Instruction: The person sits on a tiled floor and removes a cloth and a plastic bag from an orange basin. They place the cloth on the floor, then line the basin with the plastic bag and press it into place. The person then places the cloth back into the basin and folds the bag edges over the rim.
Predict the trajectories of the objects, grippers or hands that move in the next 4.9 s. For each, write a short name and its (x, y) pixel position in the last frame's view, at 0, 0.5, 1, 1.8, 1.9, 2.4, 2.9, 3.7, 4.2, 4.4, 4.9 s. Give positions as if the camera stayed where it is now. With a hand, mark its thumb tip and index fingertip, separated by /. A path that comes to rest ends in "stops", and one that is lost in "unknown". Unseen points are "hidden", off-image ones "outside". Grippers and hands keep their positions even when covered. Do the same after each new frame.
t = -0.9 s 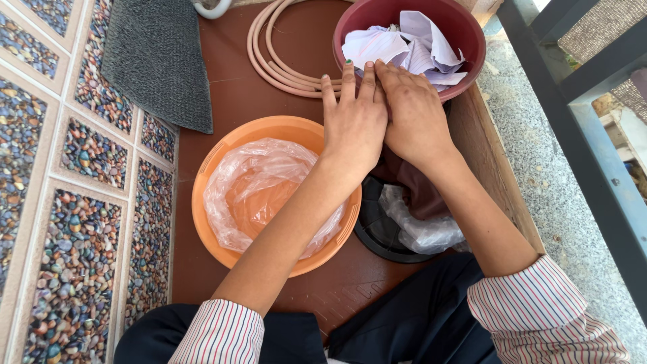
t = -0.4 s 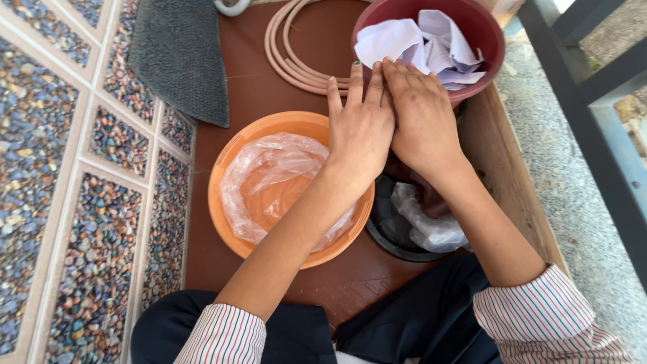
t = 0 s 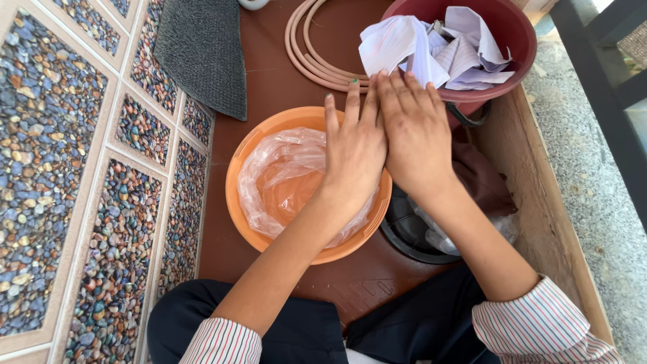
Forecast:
white lined paper scrap: (398, 48) (364, 74) (332, 124) (303, 177) (301, 187) (319, 195) (310, 171) (315, 167) (311, 171) (307, 165) (296, 165)
left hand: (380, 134)/(381, 89) (350, 167)/(350, 129) (318, 182)/(322, 153) (297, 169)/(290, 120) (300, 174)/(289, 125) (308, 186)/(306, 155) (296, 173)/(295, 144) (303, 169)/(295, 151) (295, 169)/(285, 148) (293, 167)/(291, 155) (289, 170)/(285, 151)
right hand: (389, 119)/(385, 72) (357, 151)/(348, 109) (357, 180)/(337, 139) (344, 184)/(313, 172) (341, 180)/(311, 169) (326, 179)/(310, 158) (318, 187)/(327, 163) (328, 184)/(339, 163) (332, 185)/(340, 160) (330, 178)/(338, 161) (315, 173)/(316, 176)

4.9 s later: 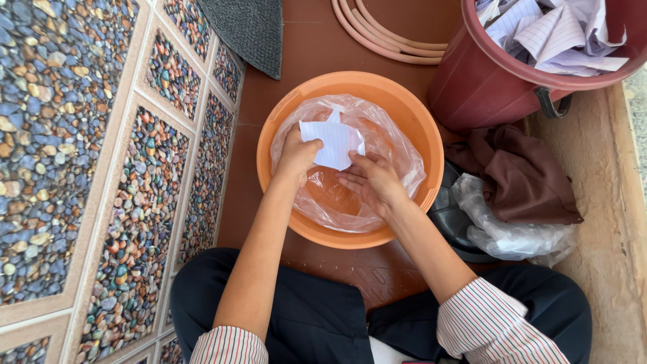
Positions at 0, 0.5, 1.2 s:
right hand: (354, 154)/(353, 157) (349, 145)/(349, 145) (342, 141)/(343, 139)

